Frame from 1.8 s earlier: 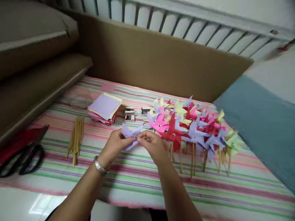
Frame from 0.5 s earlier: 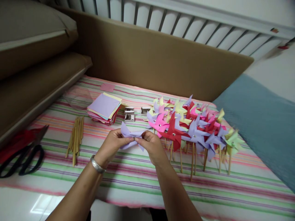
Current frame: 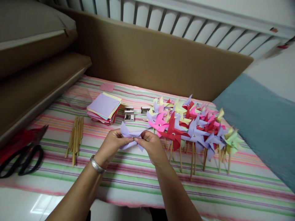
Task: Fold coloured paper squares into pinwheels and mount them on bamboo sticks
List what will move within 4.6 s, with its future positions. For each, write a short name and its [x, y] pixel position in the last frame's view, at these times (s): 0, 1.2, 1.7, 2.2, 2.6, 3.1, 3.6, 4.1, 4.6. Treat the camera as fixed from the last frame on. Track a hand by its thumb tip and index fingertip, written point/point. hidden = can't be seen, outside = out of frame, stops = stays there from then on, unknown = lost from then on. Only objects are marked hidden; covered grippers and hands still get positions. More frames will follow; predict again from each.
purple paper pinwheel: [132, 137] [127, 135] [85, 174] [55, 140] [18, 114] [98, 134] [141, 145] [140, 145] [136, 146]
bamboo stick: hidden hidden hidden hidden [113, 153] [132, 151] [138, 135] [138, 136] [134, 137]
left hand: [136, 139]/[135, 133] [122, 136]/[123, 137] [74, 188]/[100, 171] [54, 143]/[63, 133] [27, 114]/[21, 115] [99, 133]/[100, 130] [138, 142]/[139, 142] [133, 140]/[137, 139] [129, 140]/[131, 140]
right hand: [135, 138]/[135, 135] [133, 134]/[133, 132] [98, 149]/[109, 151] unknown

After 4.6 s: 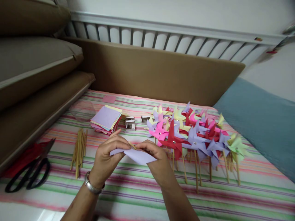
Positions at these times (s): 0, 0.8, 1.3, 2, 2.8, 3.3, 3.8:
purple paper pinwheel: [136, 155] [136, 155] [134, 153] [131, 151] [126, 148] [124, 151] [148, 179]
bamboo stick: [134, 147] [133, 147] [133, 147] [129, 145] [128, 143] hidden hidden
right hand: [137, 151]/[134, 148] [138, 152]/[134, 148] [138, 152]/[132, 147] [136, 150]/[130, 146] [137, 150]/[131, 149] [136, 154]/[129, 149] [187, 206]/[181, 199]

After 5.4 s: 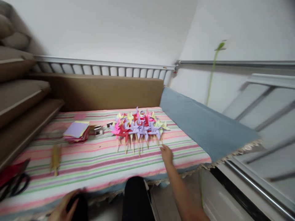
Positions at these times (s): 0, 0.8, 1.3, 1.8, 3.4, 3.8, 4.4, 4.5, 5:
bamboo stick: [161, 142] [153, 141] stops
purple slit paper square: [76, 129] [76, 129] [76, 129] [76, 129] [80, 127] [82, 126] [87, 126] [93, 131] [97, 133]
left hand: [78, 201]/[78, 191] [84, 155]/[86, 152] [64, 148]/[64, 148] [69, 142]/[67, 143] [84, 130]/[81, 128] unknown
right hand: [162, 146]/[162, 145] [101, 148]/[99, 147] [102, 147]/[101, 146] [102, 147]/[101, 147] [102, 146]/[101, 147] [102, 145]/[101, 147] [102, 131]/[100, 133] [103, 131]/[100, 133] [100, 134]/[102, 134]

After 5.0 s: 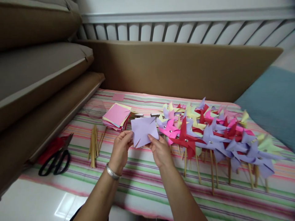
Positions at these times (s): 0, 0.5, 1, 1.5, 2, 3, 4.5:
purple slit paper square: [145, 131] [144, 150] [133, 141] [128, 135] [129, 136] [135, 137] [130, 137]
left hand: [132, 132]/[134, 133] [127, 132]/[142, 145] [129, 135]/[131, 134] [122, 132]/[125, 130] [127, 134]/[127, 132] [138, 139]/[136, 135] [129, 137]/[128, 136]
right hand: [149, 134]/[150, 132] [148, 142]/[148, 141] [152, 137]/[149, 130] [132, 149]/[126, 147] [130, 151]/[125, 150] [139, 141]/[139, 142] [142, 141]/[142, 133]

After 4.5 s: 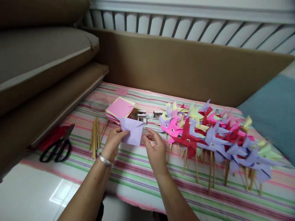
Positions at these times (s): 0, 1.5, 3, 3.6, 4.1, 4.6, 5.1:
purple slit paper square: [132, 131] [132, 132] [133, 133] [138, 133] stops
left hand: [131, 131]/[130, 130] [132, 132]/[130, 132] [132, 133]/[131, 132] [139, 136]/[138, 137] [142, 138]/[140, 138] stops
right hand: [145, 136]/[145, 128] [140, 142]/[134, 141] [142, 143]/[135, 144] [140, 140]/[139, 142] [142, 139]/[142, 141] stops

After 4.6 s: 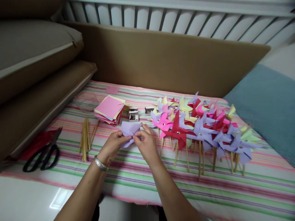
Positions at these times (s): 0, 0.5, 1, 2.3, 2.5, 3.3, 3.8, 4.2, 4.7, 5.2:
purple slit paper square: [130, 133] [130, 131] [131, 132] [141, 135] [138, 133] [121, 131] [128, 131] [130, 132] [129, 134] [130, 135]
left hand: [133, 137]/[133, 135] [132, 137]/[132, 135] [134, 136]/[132, 136] [139, 139]/[140, 133] [139, 135]/[139, 132] [122, 129]/[121, 128] [129, 132]/[129, 131] [133, 134]/[132, 133] [133, 136]/[133, 135] [134, 137]/[134, 135]
right hand: [135, 136]/[134, 137] [134, 136]/[133, 137] [134, 135]/[133, 137] [141, 132]/[145, 123] [139, 132]/[143, 123] [135, 137]/[129, 133] [132, 138]/[130, 138] [134, 136]/[133, 137] stops

